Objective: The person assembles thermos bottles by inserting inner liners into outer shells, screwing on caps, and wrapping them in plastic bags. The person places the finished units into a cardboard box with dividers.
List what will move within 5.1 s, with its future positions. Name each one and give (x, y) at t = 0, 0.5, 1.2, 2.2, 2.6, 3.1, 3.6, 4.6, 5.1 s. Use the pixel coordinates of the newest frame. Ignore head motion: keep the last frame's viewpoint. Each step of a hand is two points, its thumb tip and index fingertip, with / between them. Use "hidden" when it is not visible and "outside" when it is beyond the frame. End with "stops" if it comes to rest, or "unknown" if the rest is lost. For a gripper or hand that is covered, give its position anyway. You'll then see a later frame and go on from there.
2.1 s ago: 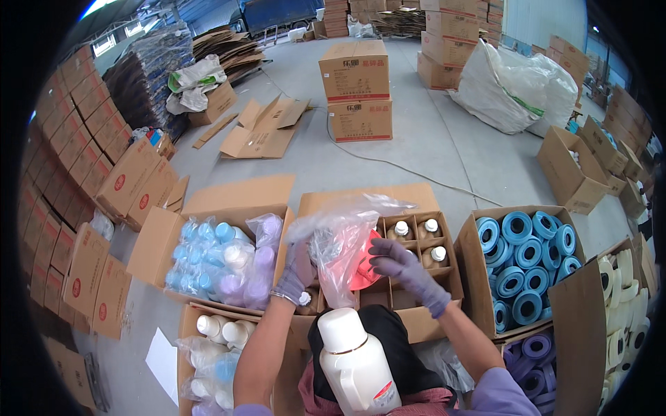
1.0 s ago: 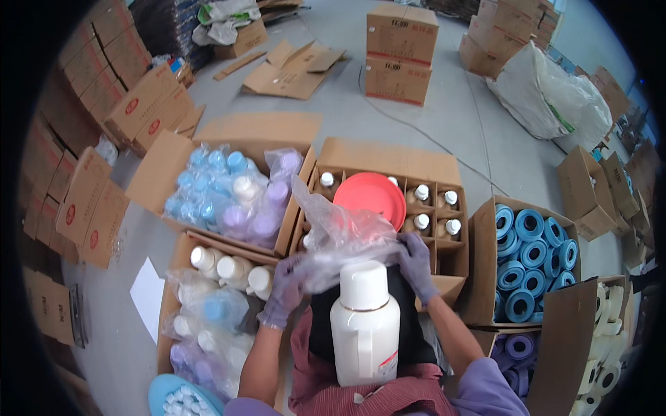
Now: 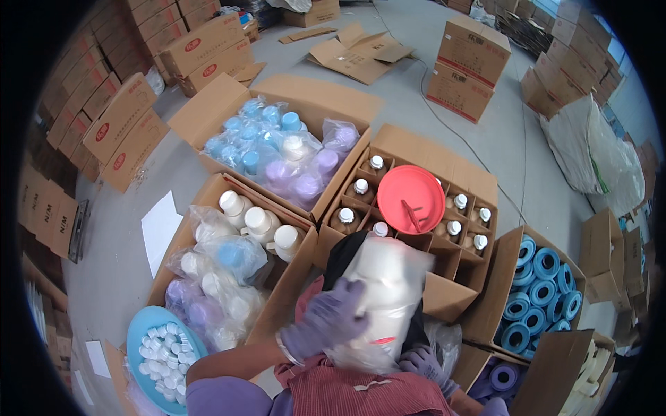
white thermos with red label: (379, 304) (274, 181) (315, 128) stops
clear plastic bag: (383, 296) (282, 180) (315, 126) stops
light blue thermos shell: hidden hidden (253, 169) (420, 215) (370, 310) (348, 320) (347, 305) (340, 311) (342, 280)
light blue thermos cap: hidden hidden hidden (329, 254) (403, 194) stops
glass inner liner with white stopper: (380, 231) (380, 231) (380, 231) (380, 231) (380, 231) (375, 234) (376, 230) (398, 352) (379, 270)
left hand: (366, 319)/(358, 293) (263, 216)/(271, 211) (268, 132)/(266, 133) (322, 247)/(323, 231) (401, 209)/(400, 175) (371, 272)/(388, 254) (340, 210)/(346, 207) (336, 299)/(335, 264) (364, 293)/(368, 260)
right hand: (399, 373)/(397, 367) (361, 220)/(354, 213) (340, 259)/(336, 247) (497, 210)/(467, 190) (392, 312)/(404, 299) (382, 246)/(380, 232) (373, 235)/(372, 225) (391, 342)/(402, 322) (369, 300)/(390, 235)

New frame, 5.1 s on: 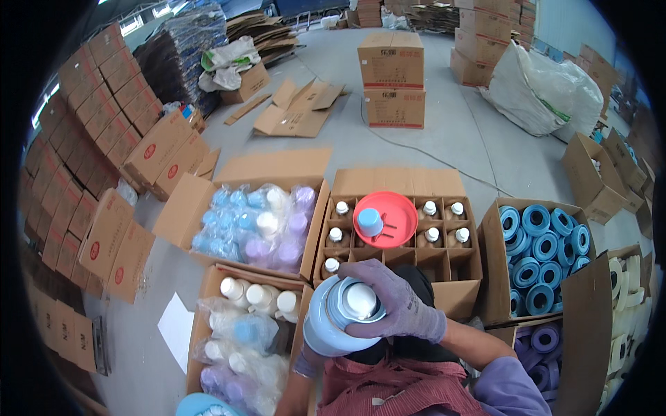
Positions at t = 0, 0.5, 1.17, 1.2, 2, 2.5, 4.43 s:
light blue thermos shell: (337, 320) (338, 295) (373, 333) (384, 327) (410, 295) (389, 324) (417, 328)
glass inner liner with white stopper: (359, 301) (408, 300) (405, 299) (405, 299) (402, 297) (388, 299) hidden
blue thermos base ring: hidden hidden (533, 300) (542, 309) (423, 227) (381, 254) (463, 314)
left hand: (360, 324)/(353, 296) (327, 295)/(323, 276) (375, 306)/(371, 293) (373, 304)/(369, 293) (402, 230)/(417, 225) (372, 289)/(372, 249) (386, 324)/(394, 316)
right hand: (351, 327)/(344, 271) (384, 324)/(400, 272) (533, 299)/(544, 288) (533, 300)/(546, 287) (427, 239)/(427, 213) (395, 243)/(386, 273) (469, 302)/(452, 288)

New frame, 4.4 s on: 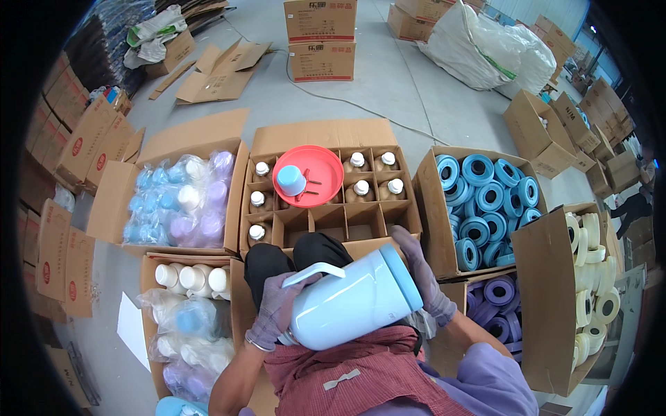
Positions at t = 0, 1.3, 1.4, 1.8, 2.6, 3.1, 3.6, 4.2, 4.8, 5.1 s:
light blue thermos shell: (349, 300) (351, 312) (335, 313) (306, 304) (319, 312) (325, 325) (330, 315) (327, 322) (223, 278) (222, 251)
light blue thermos cap: (291, 180) (291, 180) (291, 180) (291, 180) (291, 180) (291, 180) (291, 180) (291, 180) (302, 176) (276, 218)
blue thermos base ring: (402, 278) (370, 279) (348, 287) (298, 268) (320, 276) (324, 300) (329, 285) (326, 289) (162, 272) (168, 263)
red-handled pliers: (309, 187) (309, 187) (309, 187) (315, 179) (331, 235) (309, 288) (319, 190) stops
left hand: (315, 298)/(323, 286) (301, 309)/(297, 293) (283, 293)/(281, 272) (272, 259)/(285, 256) (291, 255)/(309, 253) (299, 275)/(316, 254) (293, 266)/(311, 269) (303, 314)/(295, 297) (202, 310)/(207, 315) (207, 282)/(211, 289)
right hand: (408, 263)/(387, 248) (342, 261)/(333, 251) (333, 266)/(342, 263) (315, 193)/(308, 182) (320, 231)/(332, 232) (311, 309)/(299, 286) (317, 197)/(320, 191) (329, 326)/(299, 285) (296, 188)/(287, 164) (279, 218)/(272, 185)

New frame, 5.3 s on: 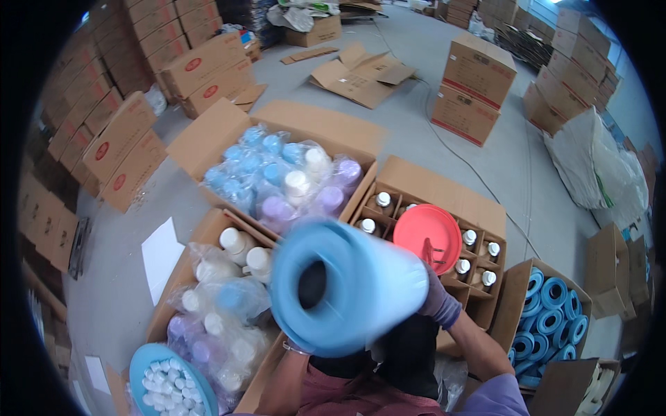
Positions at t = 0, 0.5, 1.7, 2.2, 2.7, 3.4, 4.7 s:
light blue thermos shell: (362, 283) (393, 362) (377, 365) (377, 365) (366, 362) (237, 320) hidden
light blue thermos cap: (397, 278) (402, 312) (391, 321) (391, 321) (378, 312) (289, 315) hidden
blue thermos base ring: (317, 286) hidden hidden hidden hidden (192, 322) hidden
clear plastic bag: hidden hidden (286, 157) (365, 275) (358, 339) (237, 323) hidden
left hand: (311, 300)/(326, 287) (311, 293)/(319, 282) (228, 135)/(232, 110) (334, 293)/(339, 284) (319, 388)/(326, 378) (238, 351)/(244, 347) (252, 340)/(219, 295)
right hand: (420, 257)/(398, 257) (389, 319)/(396, 298) (326, 213)/(329, 207) (413, 304)/(428, 298) (402, 407)/(400, 400) (303, 316)/(302, 310) (375, 269)/(373, 253)

